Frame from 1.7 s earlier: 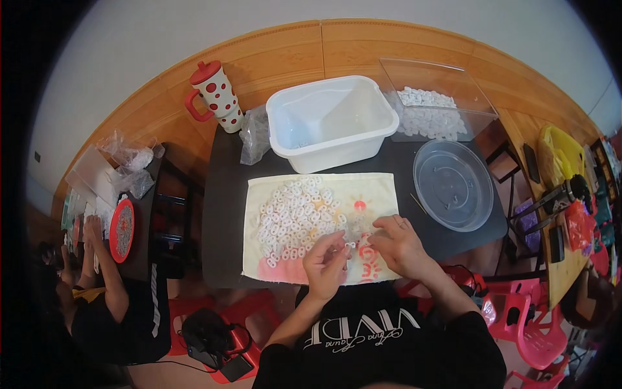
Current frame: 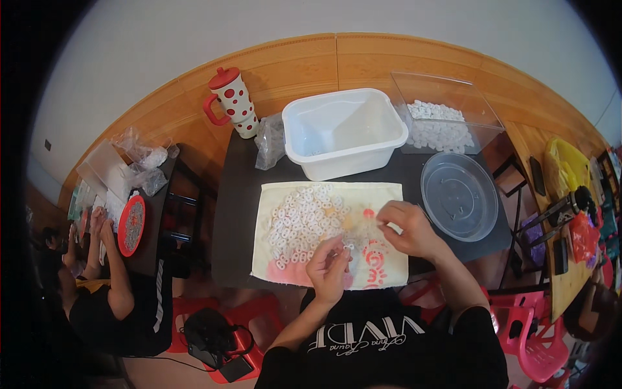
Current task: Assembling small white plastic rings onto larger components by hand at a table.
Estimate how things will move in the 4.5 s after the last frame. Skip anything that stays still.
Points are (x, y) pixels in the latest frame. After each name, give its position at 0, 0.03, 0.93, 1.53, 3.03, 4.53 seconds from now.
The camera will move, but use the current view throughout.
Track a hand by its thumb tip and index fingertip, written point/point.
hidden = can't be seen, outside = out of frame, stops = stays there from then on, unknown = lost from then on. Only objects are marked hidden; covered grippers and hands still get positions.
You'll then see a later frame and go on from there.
small white plastic ring assembly: (349, 247) (349, 247) (363, 255) (364, 255) (358, 259) hidden
left hand: (345, 252)/(339, 237) (345, 252)/(340, 237) (360, 258)/(353, 234) (359, 258)/(352, 232) (355, 261)/(358, 247) (349, 268)/(351, 265)
right hand: (384, 229)/(386, 225) (389, 227)/(388, 223) (373, 235)/(368, 232) (368, 245)/(363, 242) (369, 260)/(362, 258) (368, 274)/(360, 268)

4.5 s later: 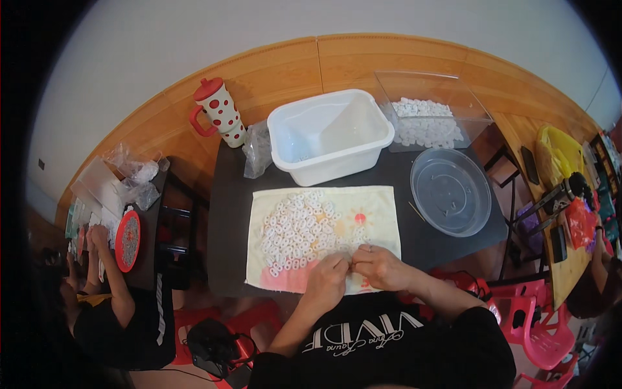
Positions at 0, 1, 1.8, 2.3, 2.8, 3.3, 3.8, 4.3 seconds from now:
small white plastic ring assembly: hidden (360, 257) (360, 261) (353, 255) (347, 248) (353, 252) (354, 252) hidden
left hand: (343, 271)/(346, 268) (359, 265)/(358, 253) (358, 268)/(357, 259) (336, 251)/(333, 243) (340, 250)/(343, 243) (347, 255)/(349, 250) stops
right hand: (363, 275)/(354, 270) (380, 213)/(371, 204) (341, 219)/(337, 213) (344, 224)/(343, 216) (390, 227)/(391, 224) (448, 216)/(445, 209) (446, 210)/(444, 206) (440, 200)/(438, 197)

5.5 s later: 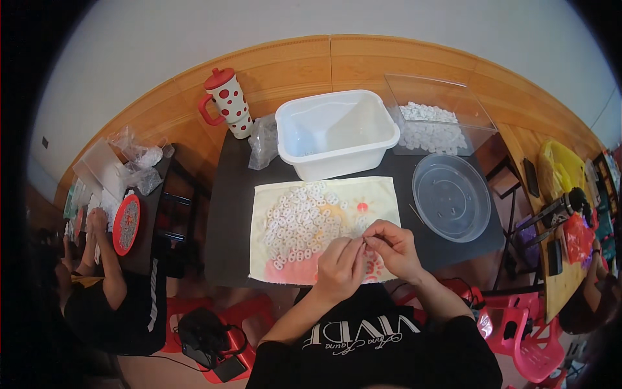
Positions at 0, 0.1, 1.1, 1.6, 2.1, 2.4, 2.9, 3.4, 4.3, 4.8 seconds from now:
left hand: (361, 246)/(362, 238) (360, 247)/(362, 239) (358, 246)/(363, 247) (356, 245)/(361, 247) (351, 244)/(356, 246) (360, 248)/(364, 250) (357, 246)/(362, 248) (359, 251)/(362, 250) (360, 253)/(361, 250) (359, 254)/(358, 255)
right hand: (368, 241)/(364, 237) (367, 241)/(364, 237) (375, 248)/(369, 243) (370, 246)/(368, 240) (410, 222)/(407, 217) (404, 230)/(402, 220) (371, 248)/(368, 243) (371, 247)/(368, 242) (371, 253)/(368, 247) (370, 254)/(367, 248)

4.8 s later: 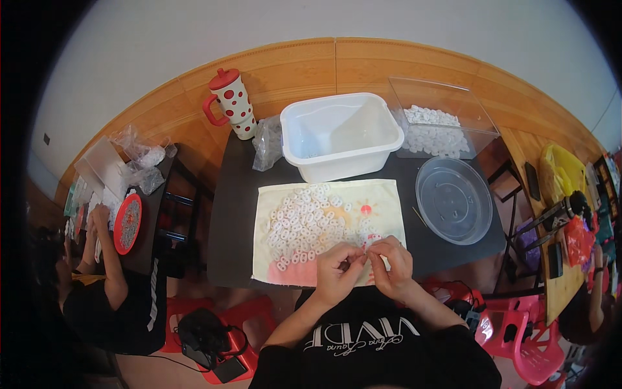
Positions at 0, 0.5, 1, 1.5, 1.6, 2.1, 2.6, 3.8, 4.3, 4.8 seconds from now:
small white plastic ring assembly: (365, 249) (363, 250) (363, 249) (364, 249) (364, 250) (364, 254) (362, 252) (357, 256) stops
left hand: (362, 256)/(361, 257) (358, 254)/(357, 252) (362, 255)/(361, 254) (360, 255)/(362, 253) (361, 256)/(361, 255) (361, 256)/(360, 257) (361, 259)/(362, 257) (355, 263)/(357, 244) stops
right hand: (374, 256)/(371, 250) (396, 239)/(395, 238) (373, 254)/(371, 249) (371, 253)/(374, 248) (371, 255)/(374, 248) (420, 230)/(418, 224) (369, 256)/(369, 248) (362, 251)/(363, 246) (360, 255)/(360, 252) (364, 252)/(362, 246)

